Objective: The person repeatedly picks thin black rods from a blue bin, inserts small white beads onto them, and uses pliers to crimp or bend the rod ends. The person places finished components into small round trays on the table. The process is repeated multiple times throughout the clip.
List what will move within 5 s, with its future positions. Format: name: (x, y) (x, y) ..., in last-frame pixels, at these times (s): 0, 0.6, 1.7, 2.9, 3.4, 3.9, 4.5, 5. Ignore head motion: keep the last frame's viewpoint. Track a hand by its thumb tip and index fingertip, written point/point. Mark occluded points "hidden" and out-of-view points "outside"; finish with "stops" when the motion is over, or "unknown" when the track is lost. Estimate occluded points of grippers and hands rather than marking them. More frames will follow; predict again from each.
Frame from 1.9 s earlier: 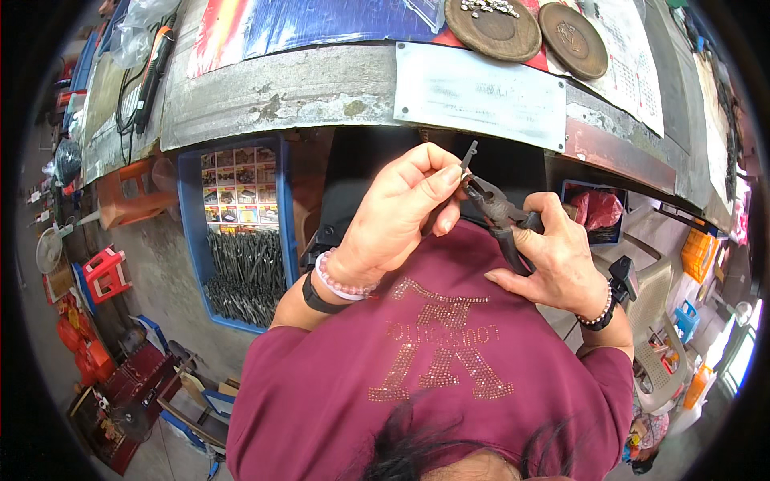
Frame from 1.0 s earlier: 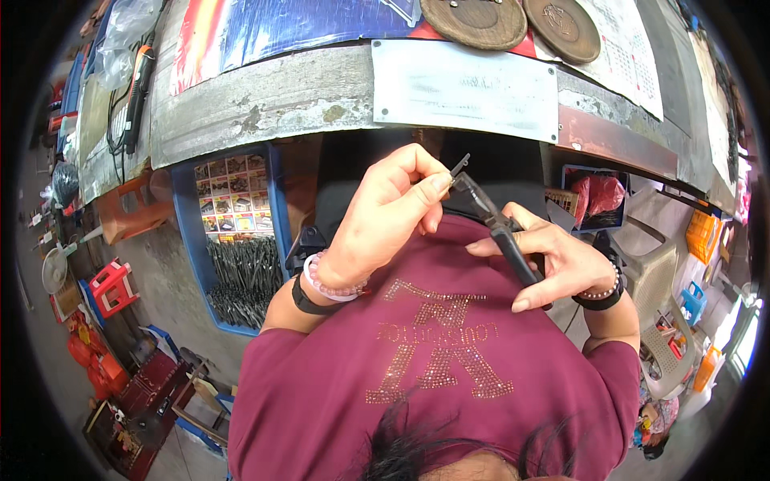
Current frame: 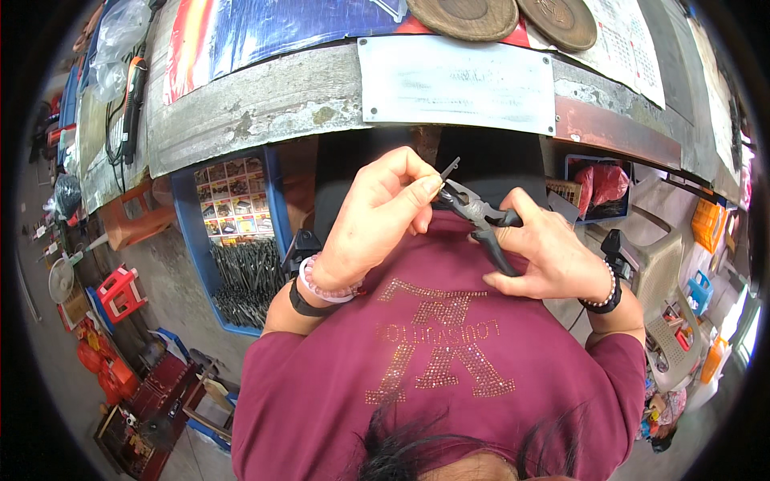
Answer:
black-handled pliers: (481, 216) (656, 80) stops
thin black rod: (446, 172) (452, 167) hidden (488, 145) (470, 145) (466, 148) (456, 150) (468, 156)
left hand: (437, 178)/(431, 192) (435, 178)/(447, 170) (443, 166)/(447, 141) (465, 167)/(473, 147) (452, 175)/(453, 161) (448, 177)/(449, 161) (440, 177)/(436, 161) (451, 180)/(450, 160)
right hand: (498, 282)/(486, 244) (640, 97)/(653, 98) (451, 117)/(466, 142) (499, 126)/(498, 116) (458, 149)/(469, 162) (452, 158)/(464, 159) (449, 168)/(463, 155) (481, 146)/(468, 160)

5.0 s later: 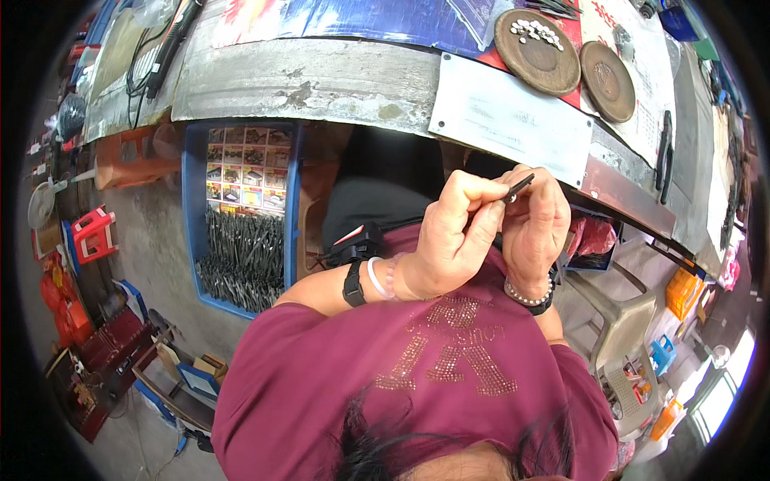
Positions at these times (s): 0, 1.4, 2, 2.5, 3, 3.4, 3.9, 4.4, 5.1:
thin black rod: (515, 189) (507, 175) (324, 203) (269, 240) hidden hidden hidden hidden hidden
left hand: (494, 205)/(500, 188) (478, 195)/(483, 180) (320, 222)/(320, 207) (268, 256)/(266, 252) (246, 246)/(244, 240) (328, 114)/(339, 104) (525, 17)/(525, 13) (529, 18)/(519, 12) (483, 154)/(477, 145)
right hand: (529, 183)/(511, 192) (502, 180)/(501, 184) (307, 168)/(335, 188) (281, 227)/(285, 220) (295, 237)/(289, 226) (435, 223)/(433, 211) (558, 241)/(556, 235) (571, 231)/(569, 226) (561, 148)/(547, 103)

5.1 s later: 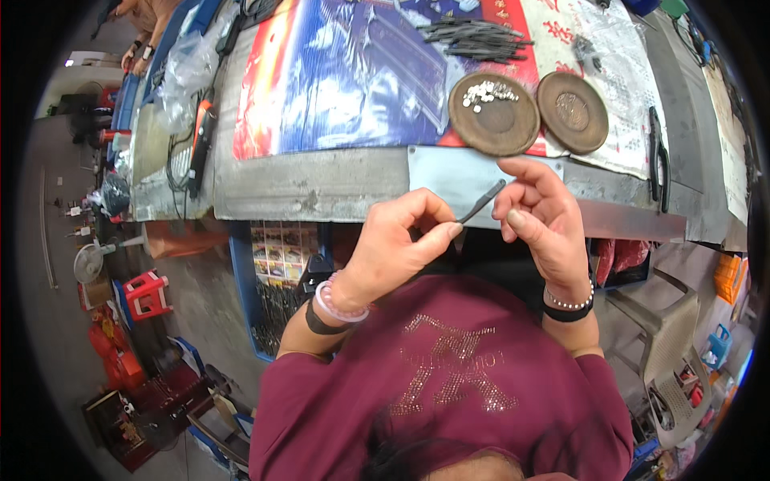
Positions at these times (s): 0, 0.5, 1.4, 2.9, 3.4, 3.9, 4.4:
thin black rod: (478, 206) (442, 232) (449, 245) (478, 267) (471, 264) (476, 257) (483, 279)
left hand: (453, 229)/(447, 223) (442, 242)/(439, 219) (445, 239)/(456, 232) (474, 246)/(483, 250) (465, 242)/(469, 252) (474, 267)/(469, 268) (481, 279)/(493, 272)
right hand: (510, 213)/(503, 167) (476, 227)/(478, 223) (592, 110)/(594, 103) (522, 231)/(521, 231) (492, 236)/(489, 238) (482, 262)/(488, 258) (492, 282)/(485, 274)

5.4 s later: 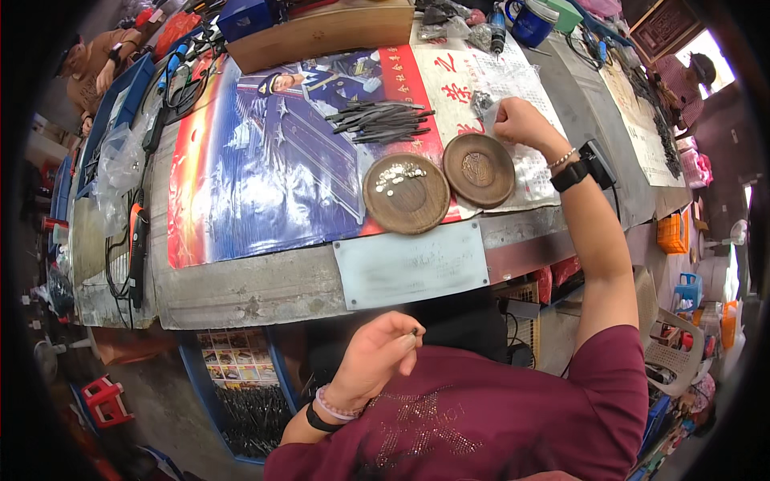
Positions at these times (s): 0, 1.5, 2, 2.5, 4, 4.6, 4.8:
thin black rod: (415, 333) (361, 326) (416, 292) (412, 329) (428, 355) (449, 344) (450, 348)
small dark metal insert: hidden (378, 328) (429, 279) (423, 320) (434, 352) hidden hidden
left hand: (410, 338)/(418, 330) (353, 331)/(364, 322) (412, 297)/(419, 293) (406, 332)/(416, 330) (425, 357)/(429, 355) (444, 354)/(451, 341) (442, 359)/(446, 348)
right hand: (500, 128)/(504, 129) (383, 328)/(375, 321) (434, 280)/(430, 271) (430, 319)/(426, 313) (450, 349)/(440, 341) (468, 329)/(473, 343) (460, 332)/(473, 349)

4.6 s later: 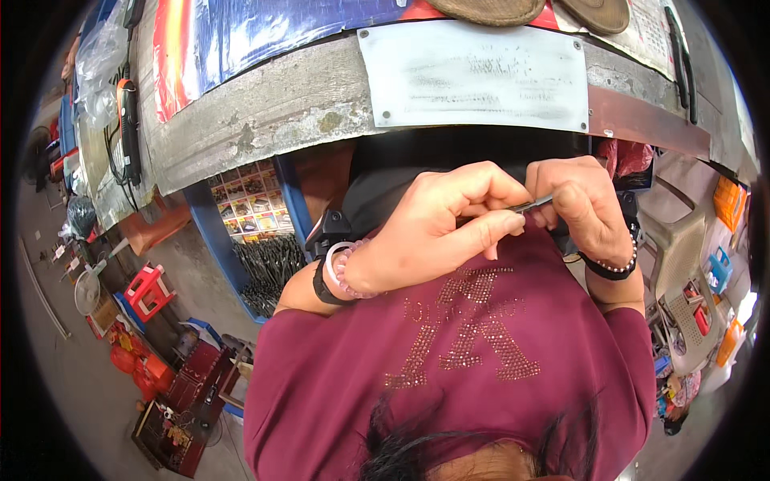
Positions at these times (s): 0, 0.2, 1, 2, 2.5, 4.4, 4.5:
black-handled pliers: (682, 63) (682, 63) (682, 63) (593, 30) (386, 49) (685, 71) (685, 71)
thin black rod: (525, 207) (524, 213) (514, 216) (344, 61) (342, 68) (408, 135) (404, 135)
left hand: (512, 220)/(525, 203) (508, 226)/(516, 211) (483, 223)/(497, 210) (346, 67)/(342, 52) (348, 69)/(340, 55) (399, 159)/(407, 145) (395, 159)/(403, 144)
right hand: (567, 193)/(555, 215) (550, 195)/(552, 223) (613, 163)/(582, 172) (571, 106)/(569, 96) (470, 103)/(461, 73) outside outside

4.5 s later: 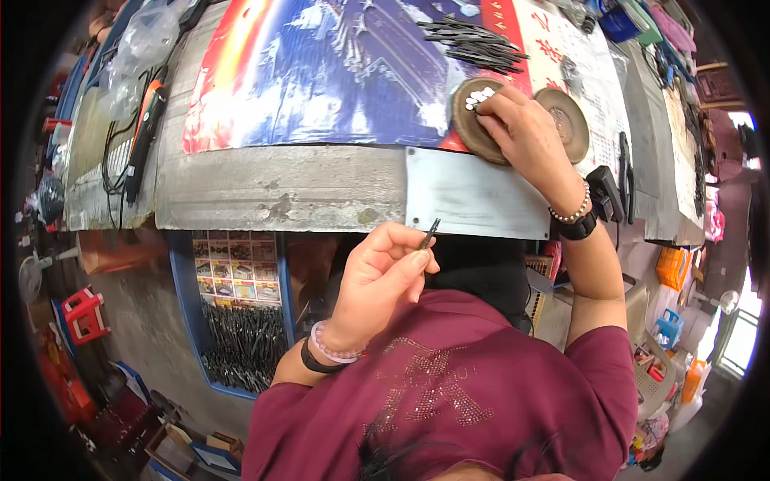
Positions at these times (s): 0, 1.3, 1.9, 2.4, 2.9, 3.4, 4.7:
thin black rod: (428, 237) (483, 253) (477, 245) (480, 257) (497, 276) (481, 267) (487, 275)
small white bead: hidden hidden (477, 252) (487, 268) (496, 284) (481, 276) (486, 284)
left hand: (420, 254)/(425, 243) (473, 275)/(481, 252) (464, 270)/(472, 253) (466, 284)/(472, 270) (479, 294)/(489, 278) (471, 293)/(472, 275) (470, 297)/(475, 283)
right hand: (488, 118)/(489, 113) (479, 266)/(488, 261) (474, 262)/(481, 248) (469, 267)/(475, 269) (539, 239)/(554, 224) (497, 263)/(534, 222) (464, 296)/(503, 254)

